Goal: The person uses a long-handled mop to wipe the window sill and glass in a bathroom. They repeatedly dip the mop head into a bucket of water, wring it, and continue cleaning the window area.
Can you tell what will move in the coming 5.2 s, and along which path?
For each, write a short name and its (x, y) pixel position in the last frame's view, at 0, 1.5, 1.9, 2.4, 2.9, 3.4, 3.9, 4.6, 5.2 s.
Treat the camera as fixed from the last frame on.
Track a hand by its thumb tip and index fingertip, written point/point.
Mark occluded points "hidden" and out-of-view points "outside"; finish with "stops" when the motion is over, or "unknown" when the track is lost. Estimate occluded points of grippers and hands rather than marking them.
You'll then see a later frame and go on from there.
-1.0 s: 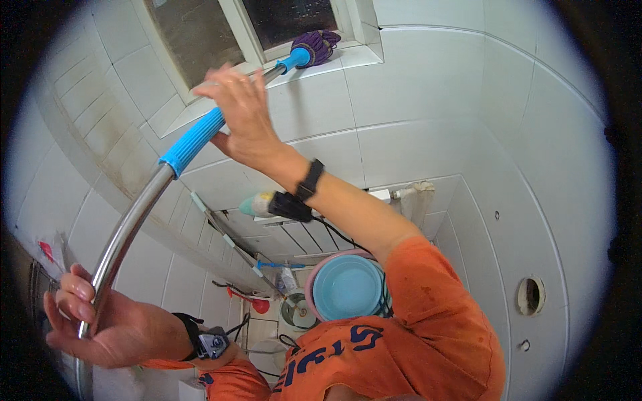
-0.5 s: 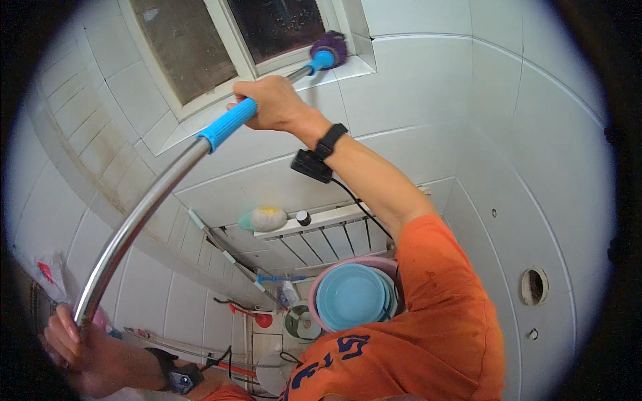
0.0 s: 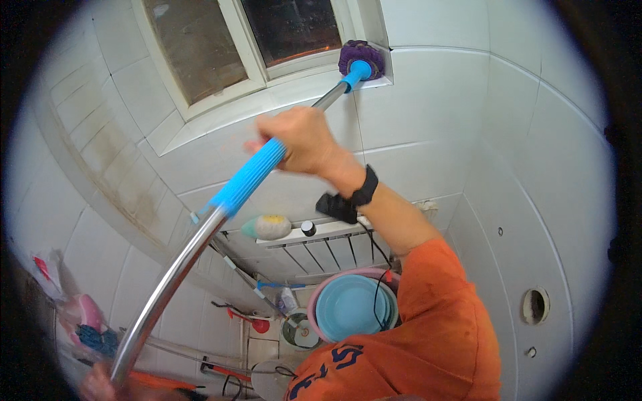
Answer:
steel mop with blue grip and purple head: (248, 178) (274, 157) (221, 176) (215, 265) (225, 276) (191, 287) (247, 199) (143, 206) (149, 207)
right hand: (250, 151)/(274, 142) (273, 129)/(291, 125) (233, 153)/(247, 146) (230, 228)/(240, 217) (225, 240)/(238, 234) (197, 254)/(202, 247) (247, 180)/(263, 169) (150, 196)/(154, 190) (167, 188)/(179, 181)

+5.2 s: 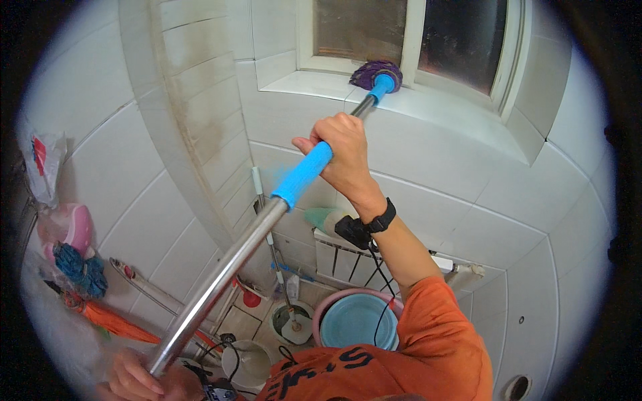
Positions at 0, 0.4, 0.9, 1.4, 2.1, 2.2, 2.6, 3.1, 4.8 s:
steel mop with blue grip and purple head: (303, 174) (249, 160) (296, 145) (349, 184) (284, 169) (262, 163) (233, 159) (227, 161) hidden
left hand: outside outside/(139, 398) outside outside outside outside (150, 387)/(167, 379) (146, 368)/(161, 361) unknown
right hand: (294, 142)/(318, 144) (255, 131)/(269, 133) (282, 117)/(297, 120) (333, 146)/(351, 149) (278, 131)/(294, 134) (256, 131)/(272, 133) (255, 135)/(256, 121) (239, 164)/(219, 169) (393, 85)/(395, 73)

